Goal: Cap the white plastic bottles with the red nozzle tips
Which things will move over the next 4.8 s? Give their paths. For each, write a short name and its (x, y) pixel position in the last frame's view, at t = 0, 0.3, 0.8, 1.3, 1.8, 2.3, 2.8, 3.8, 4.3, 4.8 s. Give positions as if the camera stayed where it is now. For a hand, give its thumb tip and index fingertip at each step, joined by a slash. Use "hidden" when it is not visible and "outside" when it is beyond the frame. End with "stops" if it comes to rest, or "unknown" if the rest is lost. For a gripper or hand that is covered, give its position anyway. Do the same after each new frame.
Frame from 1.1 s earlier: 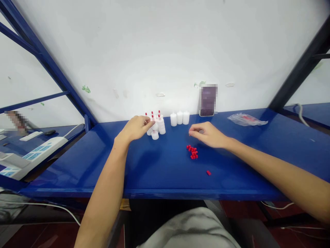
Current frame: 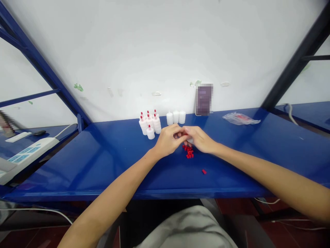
small red nozzle tip: (204, 172) (204, 172) (204, 172) (204, 172) (204, 171) (184, 134) (181, 130) (174, 124) (147, 118) (148, 119)
white plastic nozzle cap: (189, 139) (178, 133) (162, 123) (150, 127) (150, 128) (150, 128) (150, 128) (150, 128) hidden hidden
white plastic nozzle cap: (191, 141) hidden hidden hidden hidden (194, 136) (188, 134) (177, 130) (150, 125) (150, 125)
left hand: (190, 135)/(186, 136) (187, 142)/(189, 140) (160, 118)/(155, 127) (155, 121)/(148, 124) (208, 176)/(206, 168) (186, 137)/(187, 136) (186, 140)/(188, 139) (176, 126)/(174, 127) (151, 118)/(146, 121) (155, 116)/(154, 118)
right hand: (185, 128)/(183, 139) (186, 139)/(183, 142) (184, 131)/(185, 137) (184, 132)/(189, 140) (189, 130)/(188, 133) (190, 129)/(187, 135) (186, 139)/(181, 136) (184, 129)/(180, 129) (190, 127)/(190, 132) (194, 117)/(193, 117)

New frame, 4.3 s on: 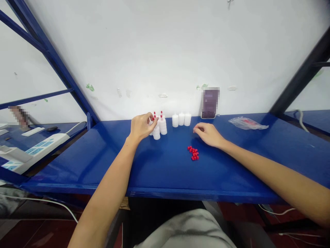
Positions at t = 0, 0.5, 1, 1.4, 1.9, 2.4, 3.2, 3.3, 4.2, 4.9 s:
stack of white nozzle caps: (188, 119) (188, 119) (187, 120) (189, 132) (190, 131) (189, 130) hidden hidden (192, 129) (190, 131)
white plastic nozzle cap: hidden hidden hidden hidden hidden (188, 129) hidden hidden (171, 135) (164, 138)
left hand: (157, 118)/(152, 122) (161, 118)/(160, 119) (187, 143)/(190, 144) (188, 150)/(195, 146) (185, 135)/(187, 134) (184, 131)/(186, 129) (187, 135)/(188, 134) (187, 135)/(188, 134) (166, 136)/(167, 137) (165, 138)/(166, 139)
right hand: (195, 129)/(194, 134) (199, 119)/(198, 119) (187, 116)/(186, 115) (188, 134)/(185, 134) (188, 132)/(186, 133) (185, 132)/(185, 132) (184, 133)/(185, 138) (183, 132)/(185, 138) (190, 131)/(187, 130) (187, 133)/(185, 132)

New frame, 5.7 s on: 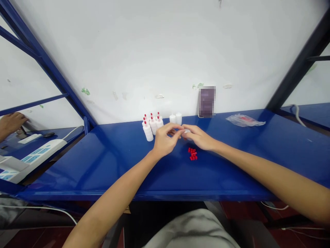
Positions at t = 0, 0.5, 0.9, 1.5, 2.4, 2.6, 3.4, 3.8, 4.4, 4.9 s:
stack of white nozzle caps: (187, 132) (192, 139) (191, 136) (191, 136) (192, 135) (192, 136) (190, 141) hidden hidden hidden
white plastic nozzle cap: (186, 131) (184, 130) (182, 130) (159, 138) stops
left hand: (185, 131)/(183, 130) (187, 136)/(188, 134) (181, 130)/(178, 130) (159, 130)/(157, 131) (176, 144)/(168, 152) (181, 145)/(180, 149) (184, 140)/(185, 137) (183, 144)/(186, 141) stops
right hand: (183, 134)/(183, 137) (184, 133)/(186, 141) (186, 127)/(185, 135) (184, 131)/(185, 137) (184, 138)/(187, 142) (185, 132)/(193, 139) (181, 132)/(186, 145) (180, 140)/(183, 144) (179, 139)/(179, 137) (181, 140)/(178, 137)

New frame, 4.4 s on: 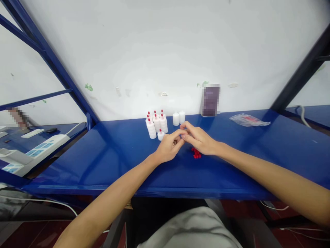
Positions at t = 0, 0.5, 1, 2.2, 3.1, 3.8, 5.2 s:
stack of white nozzle caps: hidden hidden hidden (192, 137) (190, 138) (160, 129) (160, 129)
stack of white nozzle caps: (182, 117) (182, 117) (182, 117) (182, 117) (182, 117) (182, 117) (195, 133)
left hand: (185, 139)/(188, 137) (187, 141)/(190, 138) (159, 128)/(157, 126) (187, 134)/(186, 134) (188, 139)/(188, 136) (159, 126)/(159, 124) (195, 153)/(199, 146)
right hand: (182, 136)/(183, 134) (184, 138)/(182, 134) (188, 130)/(190, 135) (187, 131)/(194, 140) (185, 134)/(191, 141) (194, 124)/(191, 121) (189, 124)/(192, 127)

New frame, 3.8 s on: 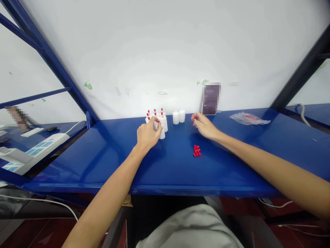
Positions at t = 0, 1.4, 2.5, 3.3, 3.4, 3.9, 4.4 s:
stack of white nozzle caps: (182, 116) (195, 131) (197, 125) (195, 130) stops
left hand: (159, 125)/(159, 123) (195, 151)/(199, 144) (194, 148)/(198, 146) (188, 132)/(188, 131) (188, 132)/(188, 131) (190, 131)/(190, 130) (185, 126)/(184, 125)
right hand: (194, 123)/(191, 120) (189, 123)/(192, 125) (190, 126)/(190, 128) (190, 134)/(191, 135) (189, 133)/(191, 136) (186, 128)/(195, 137) (191, 123)/(192, 133)

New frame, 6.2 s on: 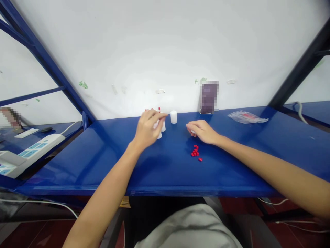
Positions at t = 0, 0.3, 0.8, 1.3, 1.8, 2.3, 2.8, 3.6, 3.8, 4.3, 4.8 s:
white plastic nozzle cap: hidden (190, 135) (182, 134) (174, 134) (168, 134) (168, 136) (168, 136) hidden hidden hidden hidden
left hand: (164, 119)/(168, 117) (185, 131)/(190, 123) (187, 136)/(193, 130) (178, 133)/(183, 128) (183, 140)/(190, 140) (192, 148)/(199, 146) (193, 146)/(197, 146) (188, 138)/(191, 135) (188, 138)/(190, 133) (187, 135)/(188, 135) (185, 132)/(188, 128)
right hand: (187, 125)/(192, 134) (185, 128)/(192, 139) (186, 133)/(192, 139) (184, 128)/(188, 135) (191, 122)/(191, 126) (188, 125)/(190, 133) (187, 125)/(189, 130) (185, 134)/(185, 139) (184, 133)/(186, 138) (186, 132)/(189, 139) (190, 130)/(191, 137)

